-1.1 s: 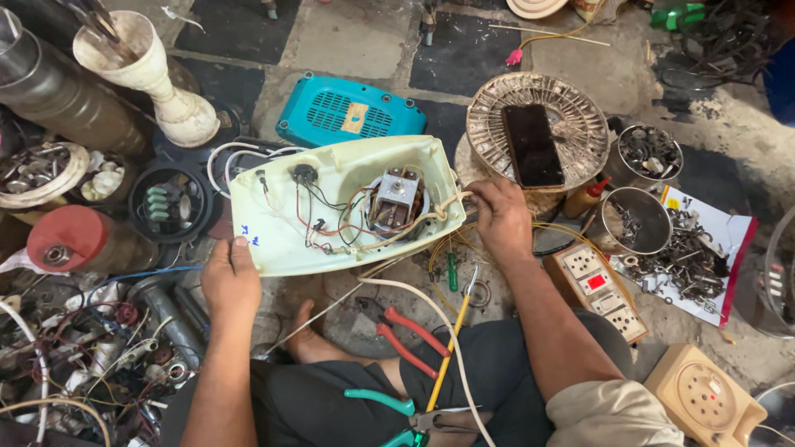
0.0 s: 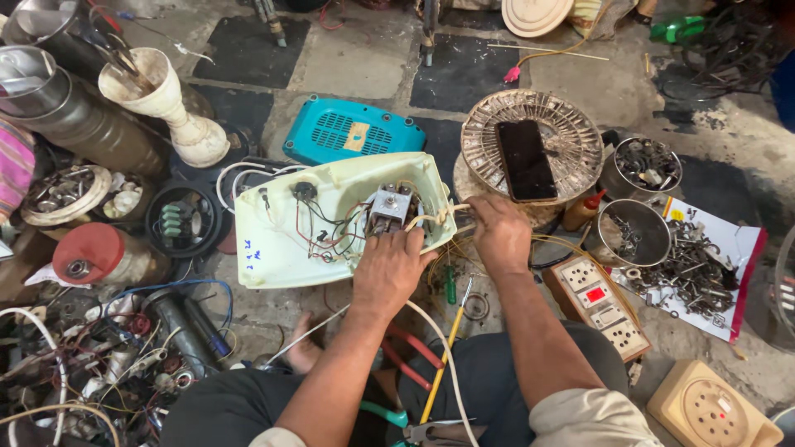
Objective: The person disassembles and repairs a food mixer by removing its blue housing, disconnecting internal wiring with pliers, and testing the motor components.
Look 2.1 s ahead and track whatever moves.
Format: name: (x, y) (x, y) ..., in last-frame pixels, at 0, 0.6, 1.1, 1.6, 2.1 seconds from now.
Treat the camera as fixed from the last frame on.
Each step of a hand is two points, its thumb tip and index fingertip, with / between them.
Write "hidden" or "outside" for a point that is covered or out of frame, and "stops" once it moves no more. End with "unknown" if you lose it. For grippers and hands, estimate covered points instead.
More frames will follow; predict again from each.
left hand: (433, 256)/(415, 233) (429, 262)/(428, 231) (409, 237)/(407, 239) unknown
right hand: (477, 211)/(470, 198) (470, 224)/(464, 206) (449, 196)/(447, 181) unknown

